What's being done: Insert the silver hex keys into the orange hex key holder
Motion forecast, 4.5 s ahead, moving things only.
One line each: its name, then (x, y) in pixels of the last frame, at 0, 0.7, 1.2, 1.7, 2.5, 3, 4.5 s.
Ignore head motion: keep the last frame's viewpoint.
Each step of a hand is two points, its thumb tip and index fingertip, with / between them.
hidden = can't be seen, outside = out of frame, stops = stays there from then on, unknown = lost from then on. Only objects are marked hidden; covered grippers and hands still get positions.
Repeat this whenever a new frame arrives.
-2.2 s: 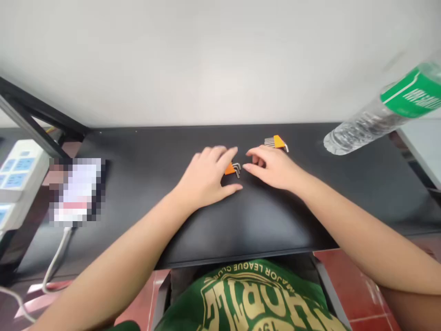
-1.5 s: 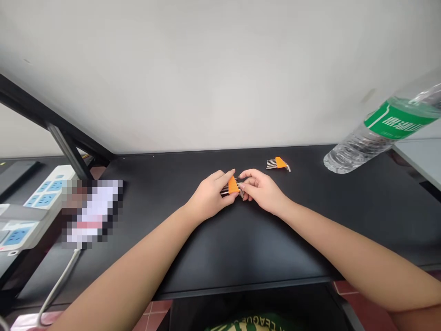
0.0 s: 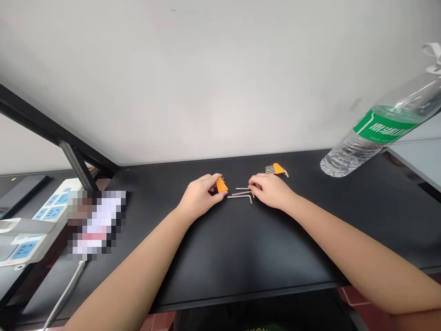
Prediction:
orange hex key holder: (221, 186) (232, 194) (236, 198) (235, 197) (222, 186) stops
medium silver hex key: (244, 188) hidden hidden hidden (241, 200) stops
left hand: (223, 192)/(223, 179) (234, 200)/(237, 182) (239, 205)/(241, 185) (238, 205)/(241, 184) (225, 192)/(223, 181) (226, 193)/(225, 184) (222, 192)/(224, 179)
right hand: (251, 186)/(252, 190) (237, 192)/(239, 199) (237, 190)/(238, 195) (239, 191)/(239, 194) (248, 185)/(253, 193) (252, 192)/(264, 197) (249, 203)/(250, 207)

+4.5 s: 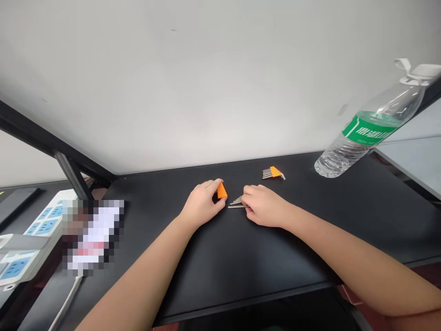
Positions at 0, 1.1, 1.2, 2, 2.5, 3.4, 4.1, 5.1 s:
orange hex key holder: (221, 191) (225, 195) (228, 199) (222, 193) (224, 193) (233, 202) (224, 193) (231, 199)
largest silver hex key: (238, 207) (240, 199) (241, 203) (225, 199) (227, 199) hidden hidden hidden
large silver hex key: hidden hidden hidden (240, 206) (243, 195) (239, 202) hidden hidden
left hand: (222, 197)/(224, 184) (225, 201)/(229, 188) (229, 205)/(232, 191) (220, 200)/(225, 184) (223, 201)/(226, 185) (234, 207)/(237, 200) (223, 199)/(228, 186) (231, 203)/(234, 193)
right hand: (249, 207)/(250, 211) (252, 200)/(253, 206) (246, 204)/(246, 208) (249, 204)/(250, 208) (253, 199)/(254, 204) (232, 206)/(242, 205) (254, 204)/(254, 207) (243, 197)/(246, 197)

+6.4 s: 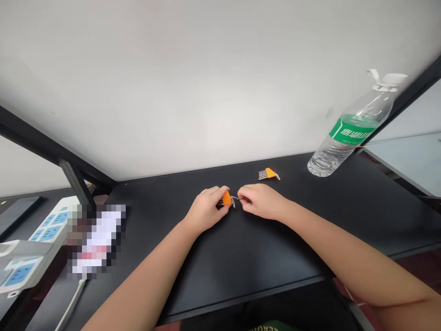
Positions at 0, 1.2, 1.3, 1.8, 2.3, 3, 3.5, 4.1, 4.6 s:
left hand: (225, 204)/(230, 192) (230, 208)/(234, 197) (231, 209)/(235, 200) (230, 208)/(233, 200) (224, 201)/(229, 191) (227, 205)/(233, 194) stops
right hand: (246, 201)/(248, 203) (243, 203)/(243, 204) (239, 202)/(241, 201) (232, 202)/(238, 203) (250, 197)/(249, 199) (252, 206)/(252, 205) (251, 206)/(249, 206) (248, 204)/(247, 204) (243, 201)/(246, 201)

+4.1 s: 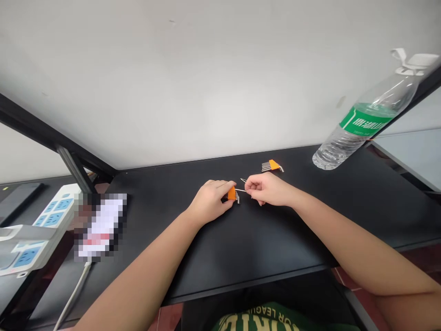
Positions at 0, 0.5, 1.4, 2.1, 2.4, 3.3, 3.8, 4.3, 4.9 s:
left hand: (231, 197)/(237, 187) (232, 198)/(238, 187) (236, 199)/(239, 198) (230, 195)/(235, 185) (231, 195)/(236, 185) (234, 196)/(241, 188) (231, 195)/(238, 186) (231, 195)/(238, 188) (231, 195)/(237, 185)
right hand: (251, 195)/(250, 195) (246, 192)/(249, 191) (234, 195)/(242, 191) (255, 196)/(256, 197) (252, 194)/(251, 193) (242, 191)/(246, 192) (236, 189)/(244, 196) (236, 191)/(244, 197) (250, 182)/(251, 181)

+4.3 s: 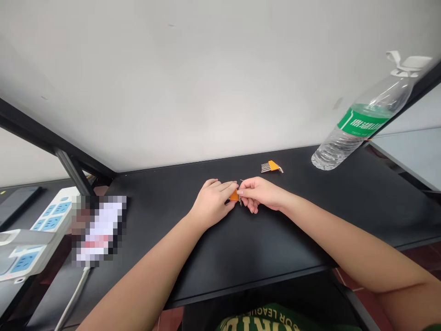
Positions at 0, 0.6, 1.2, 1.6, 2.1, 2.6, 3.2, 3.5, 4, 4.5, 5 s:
orange hex key holder: (234, 196) (232, 193) (232, 193) (233, 194) (237, 197) (234, 194) (233, 193) (222, 185) (214, 175) stops
orange hex key holder: (273, 165) (273, 165) (273, 165) (273, 165) (273, 165) (273, 165) (273, 165) (273, 164) (247, 179) (234, 191) (234, 187)
smallest silver hex key: hidden (245, 181) (240, 187) (241, 188) (242, 190) (238, 188) hidden hidden hidden hidden hidden
left hand: (231, 197)/(238, 189) (231, 197)/(236, 186) (232, 197)/(238, 187) (233, 198)/(237, 187) (235, 200)/(241, 192) (232, 197)/(240, 190) (232, 197)/(237, 186) (223, 189)/(224, 176) (224, 187)/(224, 187) (236, 198)/(233, 189) (234, 194)/(233, 183)
right hand: (235, 193)/(244, 198) (249, 183)/(251, 182) (253, 195)/(253, 194) (253, 195)/(250, 196) (243, 192)/(245, 192) (238, 189)/(241, 193) (239, 186)/(248, 191) (270, 164)/(270, 161) (252, 186)/(245, 178) (242, 196)/(240, 194) (244, 194)/(242, 193)

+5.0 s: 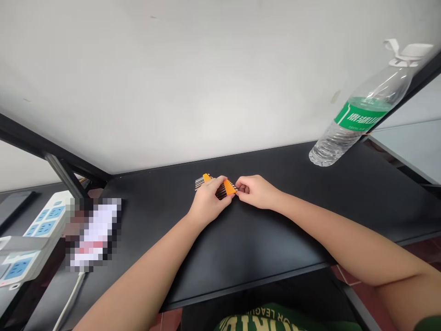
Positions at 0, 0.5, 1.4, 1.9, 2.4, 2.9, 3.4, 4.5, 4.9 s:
bunch of small silver hex keys: hidden hidden hidden hidden hidden (233, 185) (236, 184) (248, 185) (248, 185)
left hand: (230, 194)/(229, 183) (232, 197)/(230, 189) (226, 197)/(224, 191) (224, 196)/(224, 187) (224, 195)/(224, 187) (233, 197)/(233, 187) (233, 197)/(231, 184) (225, 194)/(225, 183) (225, 193)/(225, 182)
right hand: (239, 194)/(238, 193) (240, 196)/(241, 193) (244, 184)/(249, 188) (247, 181)/(260, 188) (252, 191)/(251, 191) (233, 190)/(235, 196) (237, 184)/(242, 192) (253, 184)/(267, 188) (255, 182)/(256, 185)

